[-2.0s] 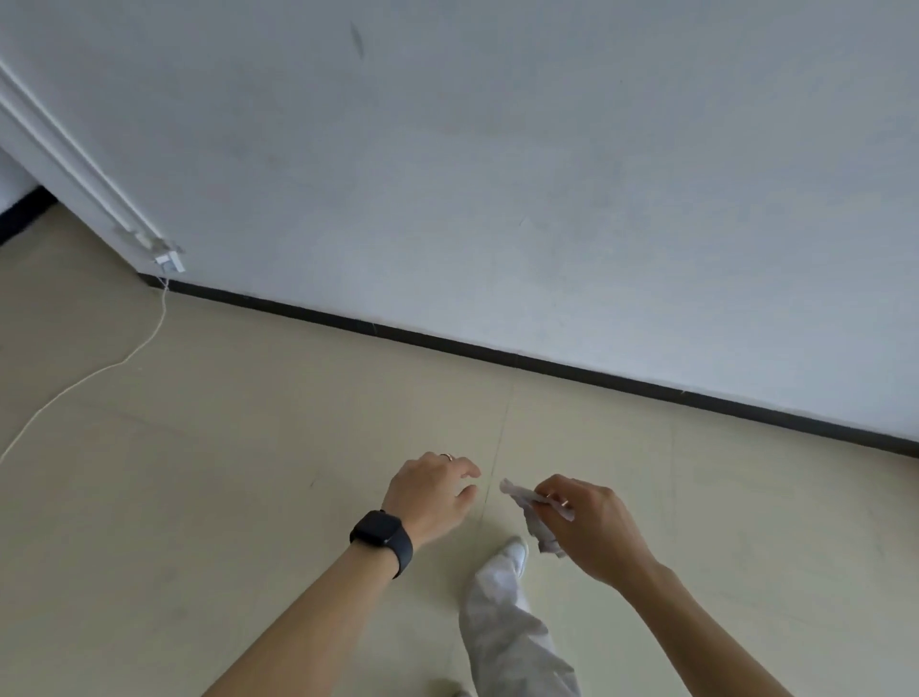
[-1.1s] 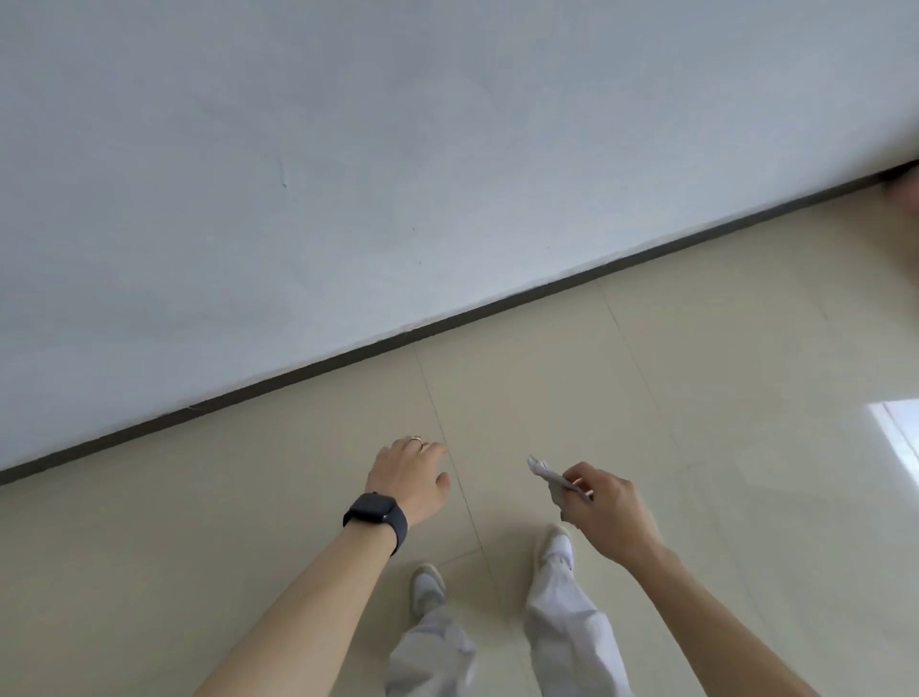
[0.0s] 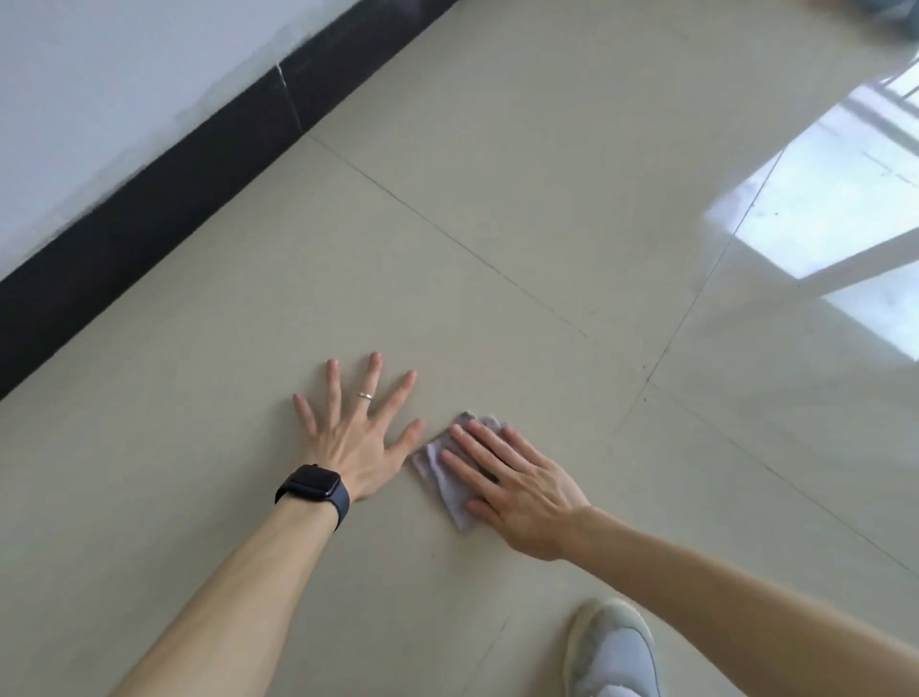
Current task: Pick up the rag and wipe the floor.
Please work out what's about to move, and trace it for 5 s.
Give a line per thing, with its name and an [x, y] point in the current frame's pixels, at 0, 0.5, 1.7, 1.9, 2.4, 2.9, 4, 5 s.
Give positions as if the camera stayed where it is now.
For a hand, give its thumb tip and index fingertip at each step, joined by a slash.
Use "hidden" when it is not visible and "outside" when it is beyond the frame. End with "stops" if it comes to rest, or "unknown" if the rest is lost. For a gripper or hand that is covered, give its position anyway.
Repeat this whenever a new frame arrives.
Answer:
small grey-lilac rag: [462, 467] [652, 259] [626, 95] [526, 127] [481, 87] [421, 52] [557, 231] [517, 385]
left hand: [417, 418]/[407, 368] [500, 324]/[489, 280] [491, 220]/[445, 179] [488, 227]/[440, 186] [493, 226]/[442, 185] [492, 225]/[441, 181] [479, 208]/[444, 171] [417, 378]/[384, 333]
right hand: [471, 499]/[454, 449] [624, 269]/[653, 244] [600, 108]/[625, 89] [516, 154]/[511, 122] [479, 109]/[467, 83] [410, 75]/[404, 48] [554, 257]/[540, 226] [528, 418]/[500, 384]

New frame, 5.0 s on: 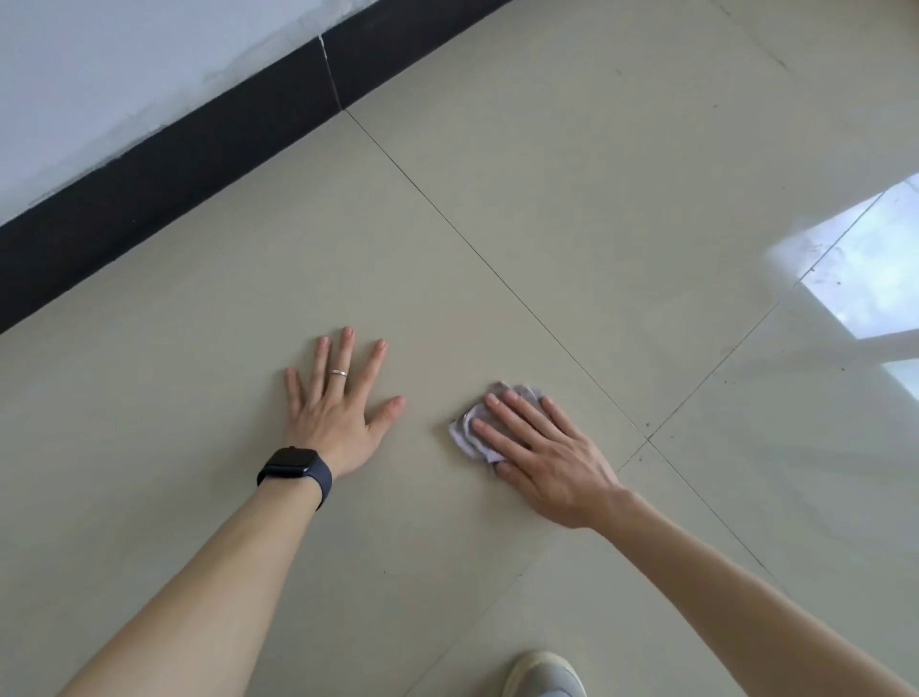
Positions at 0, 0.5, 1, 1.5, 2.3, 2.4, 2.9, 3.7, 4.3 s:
small grey-lilac rag: [500, 424] [415, 264] [408, 162] [330, 149] [467, 317] [401, 408] [376, 487] [336, 362] [344, 257]
left hand: [396, 398]/[375, 342] [327, 359]/[275, 310] [319, 348]/[273, 304] [316, 347]/[267, 300] [242, 419]/[198, 378] [247, 484]/[204, 439] [232, 508]/[193, 458] [222, 506]/[204, 459] [155, 428]/[91, 391]
right hand: [503, 461]/[482, 419] [404, 295]/[399, 251] [392, 190]/[395, 149] [316, 177]/[315, 137] [445, 346]/[457, 302] [388, 445]/[386, 395] [367, 527]/[361, 472] [333, 395]/[319, 350] [324, 286]/[335, 241]

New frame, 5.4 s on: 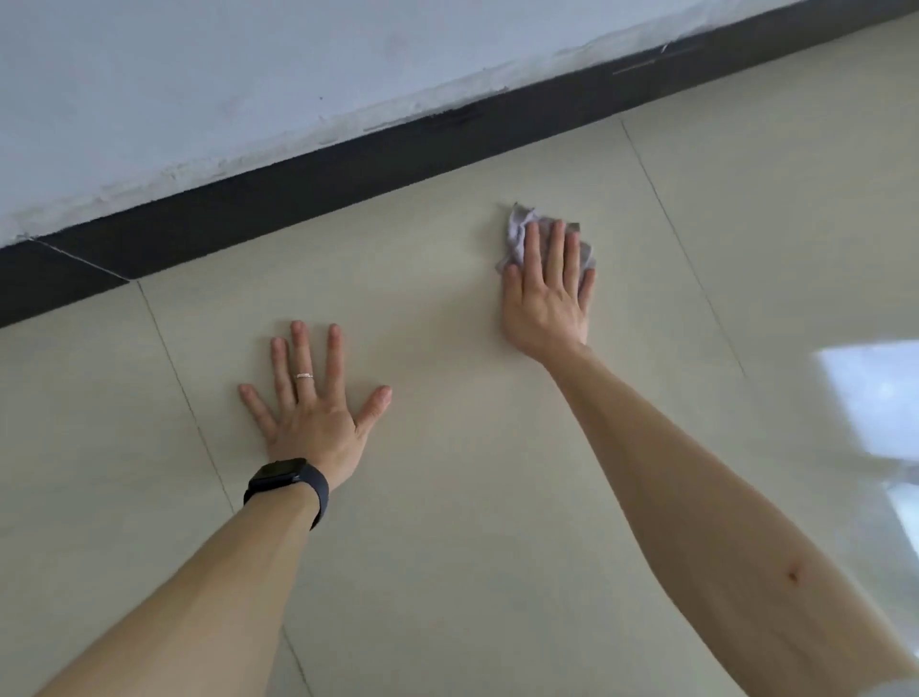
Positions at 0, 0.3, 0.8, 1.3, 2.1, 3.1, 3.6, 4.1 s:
small grey-lilac rag: [546, 244] [453, 409] [491, 570] [503, 605] [488, 498] [230, 456] [141, 421] [67, 368]
left hand: [379, 381]/[327, 324] [355, 373]/[331, 323] [370, 381]/[338, 327] [339, 536]/[334, 468] [196, 544]/[171, 473] [54, 485]/[5, 419] [57, 478]/[6, 412] [51, 477]/[14, 413]
right hand: [514, 266]/[535, 224] [437, 455]/[433, 404] [460, 605]/[478, 546] [462, 624]/[496, 574] [455, 523]/[483, 472] [227, 494]/[218, 437] [137, 471]/[126, 413] [58, 415]/[57, 353]

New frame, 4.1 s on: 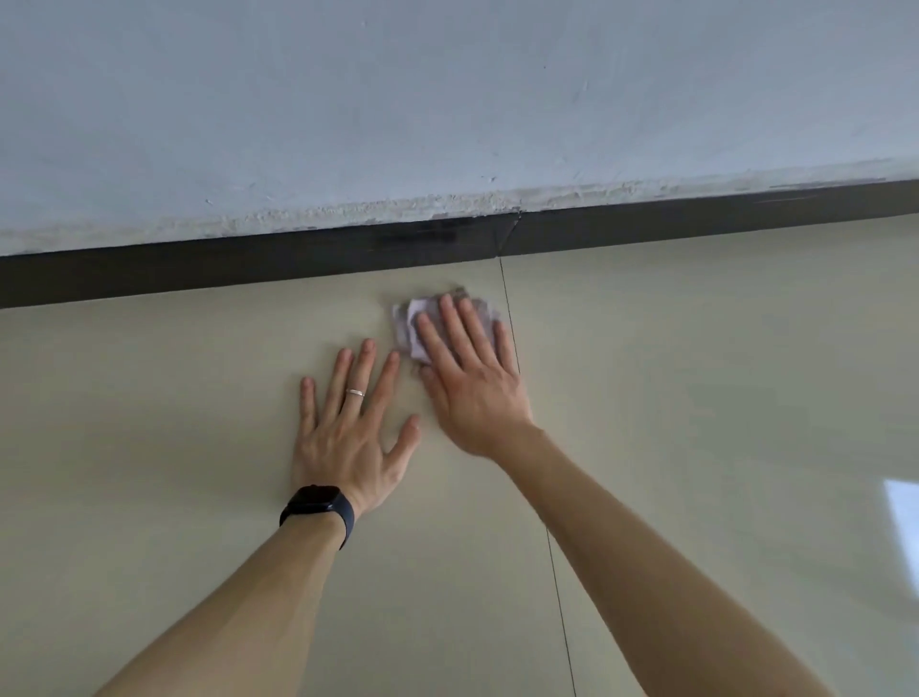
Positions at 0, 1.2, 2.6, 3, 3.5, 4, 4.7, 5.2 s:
small grey-lilac rag: [444, 329] outside outside [507, 550] [466, 573] [447, 480] [440, 292] [311, 432]
left hand: [409, 417]/[386, 356] [467, 600]/[465, 532] outside/[431, 673] [225, 654]/[196, 568] [174, 597]/[173, 521] [193, 467]/[187, 394] [207, 434]/[196, 360] [205, 436]/[194, 363]
right hand: [430, 366]/[435, 315] outside outside/[478, 671] [462, 571]/[501, 517] [426, 588]/[467, 542] [403, 488]/[442, 445] [396, 293]/[443, 263] [281, 467]/[301, 412]

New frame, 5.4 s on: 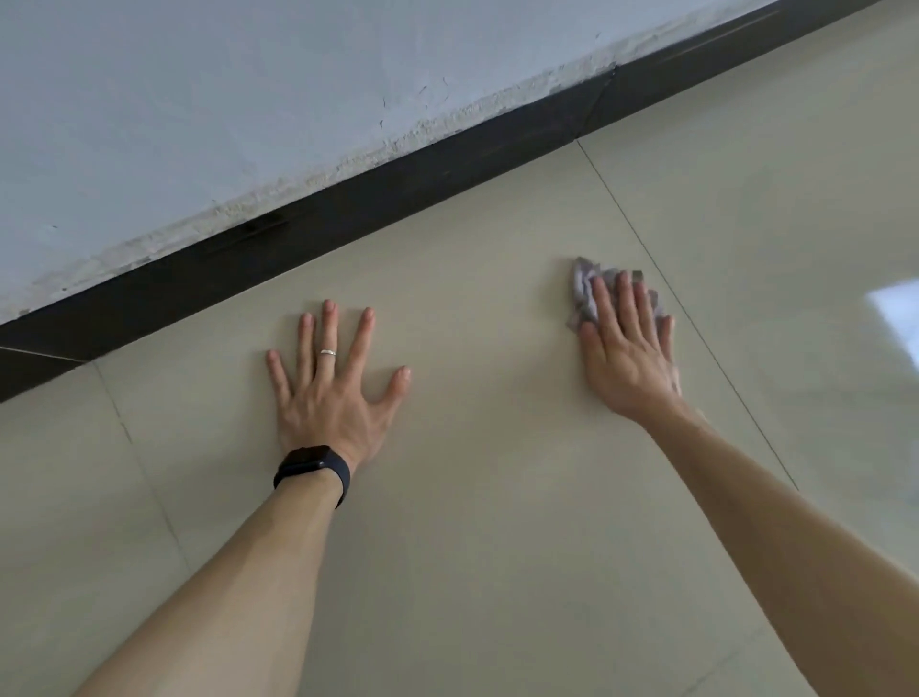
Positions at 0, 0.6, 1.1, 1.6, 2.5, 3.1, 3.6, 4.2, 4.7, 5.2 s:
small grey-lilac rag: [615, 297] [750, 470] [803, 568] [622, 552] [433, 436] [265, 439] [361, 274] [443, 354] [459, 451] [356, 619]
left hand: [399, 370]/[362, 312] [454, 464]/[434, 409] [523, 604]/[516, 537] [368, 688]/[359, 620] [243, 630]/[222, 568] [160, 510]/[111, 463] [163, 508]/[112, 458] [156, 500]/[110, 453] [159, 517]/[124, 470] outside
right hand: [591, 319]/[603, 275] [711, 485]/[740, 445] [757, 576]/[793, 541] [587, 577]/[611, 523] [404, 471]/[421, 416] [253, 481]/[239, 423] [325, 288]/[364, 253] [429, 388]/[437, 337] [438, 490]/[446, 434] [348, 666]/[324, 606]

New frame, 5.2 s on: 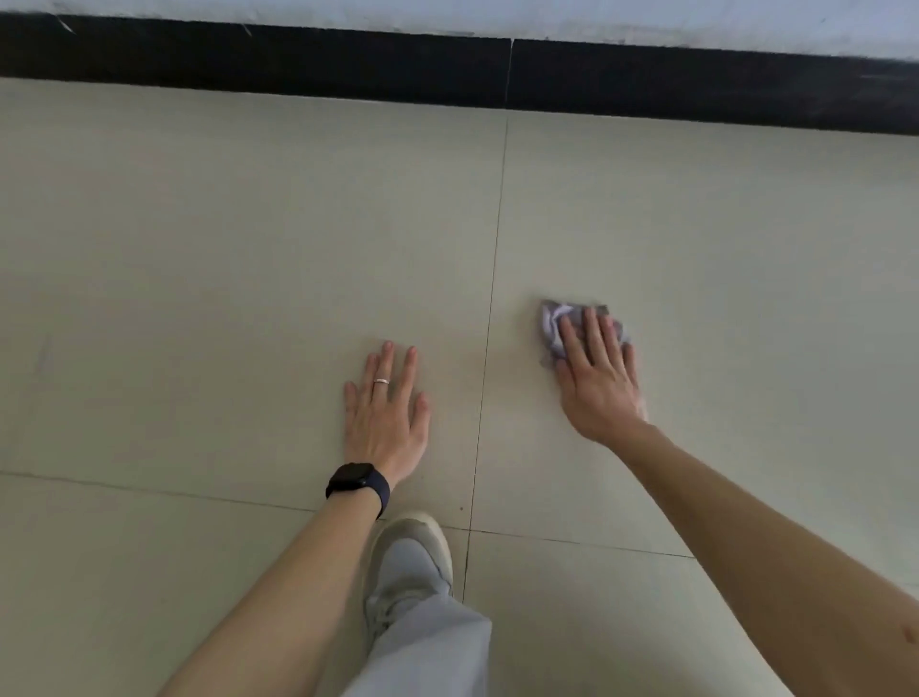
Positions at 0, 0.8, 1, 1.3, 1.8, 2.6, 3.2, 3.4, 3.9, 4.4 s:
small grey-lilac rag: [582, 332] [412, 414] [472, 269] [392, 314] [420, 180] [460, 139] [446, 203] [439, 262] [432, 279] [401, 390]
left hand: [417, 394]/[406, 350] [360, 364]/[343, 319] [356, 361]/[342, 317] [346, 275]/[339, 238] [336, 239]/[322, 198] [339, 238]/[324, 198] [360, 285]/[347, 241] [359, 318]/[349, 274] [350, 322]/[342, 271] [337, 335]/[340, 285]
right hand: [559, 358]/[563, 315] [419, 453]/[390, 419] [458, 294]/[455, 256] [394, 349]/[371, 316] [419, 203]/[410, 172] [437, 163]/[447, 129] [430, 233]/[426, 192] [426, 292]/[417, 252] [425, 311]/[412, 269] [374, 416]/[385, 372]

